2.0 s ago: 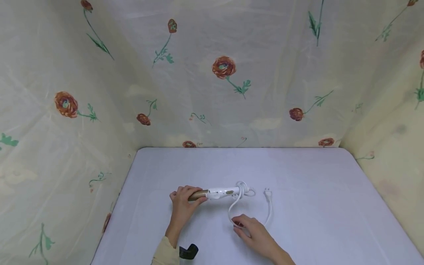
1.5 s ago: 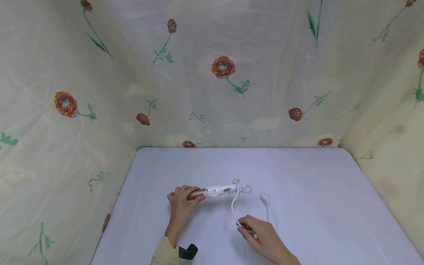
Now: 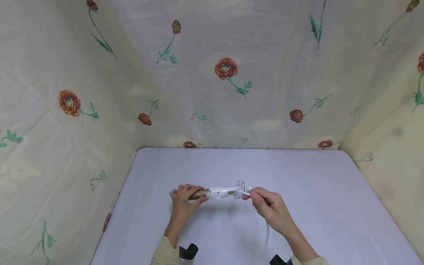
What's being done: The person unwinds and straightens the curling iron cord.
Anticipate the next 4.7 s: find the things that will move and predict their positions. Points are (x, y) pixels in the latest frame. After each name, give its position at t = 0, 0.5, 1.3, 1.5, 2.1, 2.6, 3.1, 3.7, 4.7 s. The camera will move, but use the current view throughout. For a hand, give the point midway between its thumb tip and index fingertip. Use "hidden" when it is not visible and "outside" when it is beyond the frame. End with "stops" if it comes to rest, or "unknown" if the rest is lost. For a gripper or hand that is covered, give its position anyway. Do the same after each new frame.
white and gold curling iron with cord: (218, 193) (222, 199) (225, 210) (226, 212) (226, 211) (222, 197) (222, 191) (221, 188) (222, 191)
left hand: (215, 189) (217, 194) (220, 202) (220, 203) (220, 203) (218, 193) (217, 189) stops
right hand: (254, 193) (252, 189) (257, 173) (256, 172) (253, 184) (249, 199) (243, 200) (243, 199) (244, 213)

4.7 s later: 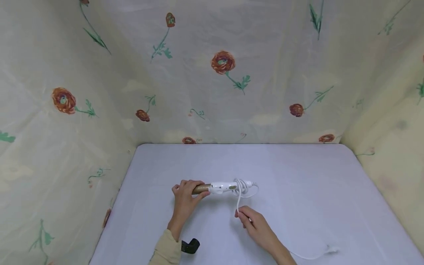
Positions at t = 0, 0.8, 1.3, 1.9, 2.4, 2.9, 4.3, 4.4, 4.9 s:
white and gold curling iron with cord: (221, 188) (220, 191) (221, 191) (221, 195) (222, 199) (218, 189) (218, 187) (218, 187) (218, 190)
right hand: (242, 209) (247, 206) (249, 193) (250, 184) (251, 182) (245, 195) (245, 216) (245, 214) (248, 198)

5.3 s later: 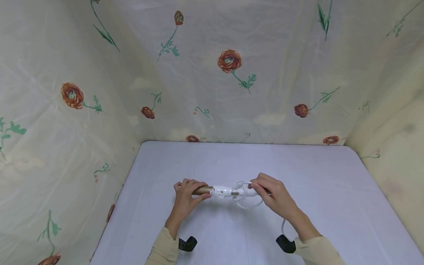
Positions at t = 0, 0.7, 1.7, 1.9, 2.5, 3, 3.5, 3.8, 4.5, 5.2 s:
white and gold curling iron with cord: (223, 191) (225, 199) (224, 196) (225, 194) (222, 182) (222, 180) (223, 179) (226, 179) (223, 177) (221, 179)
left hand: (217, 187) (219, 192) (219, 190) (219, 188) (217, 180) (217, 178) (218, 178) (221, 178) (218, 175) (217, 178)
right hand: (256, 184) (260, 174) (253, 189) (251, 193) (249, 199) (242, 194) (239, 188) (239, 184) (236, 197) (243, 201)

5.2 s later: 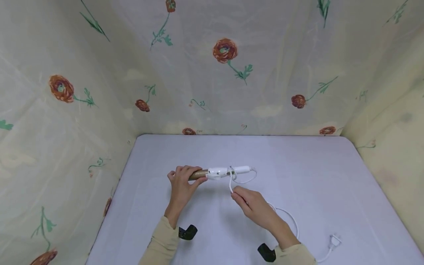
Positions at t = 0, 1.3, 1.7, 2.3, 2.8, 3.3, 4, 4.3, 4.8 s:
white and gold curling iron with cord: (218, 172) (219, 186) (219, 185) (221, 177) (220, 172) (217, 172) (217, 177) (218, 183) (219, 195)
left hand: (214, 171) (213, 181) (212, 179) (215, 175) (215, 171) (212, 170) (212, 175) (213, 178) (215, 187)
right hand: (239, 194) (250, 173) (245, 178) (241, 198) (244, 207) (247, 209) (252, 195) (254, 187) (253, 177)

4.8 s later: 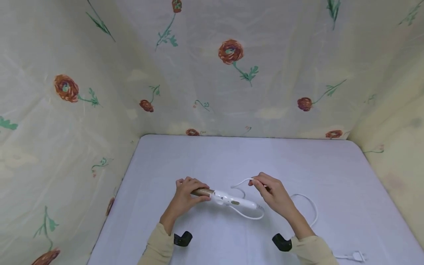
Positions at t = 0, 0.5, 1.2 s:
white and gold curling iron with cord: (222, 198) (223, 207) (218, 186)
left hand: (218, 190) (217, 196) (215, 182)
right hand: (257, 181) (257, 180) (246, 199)

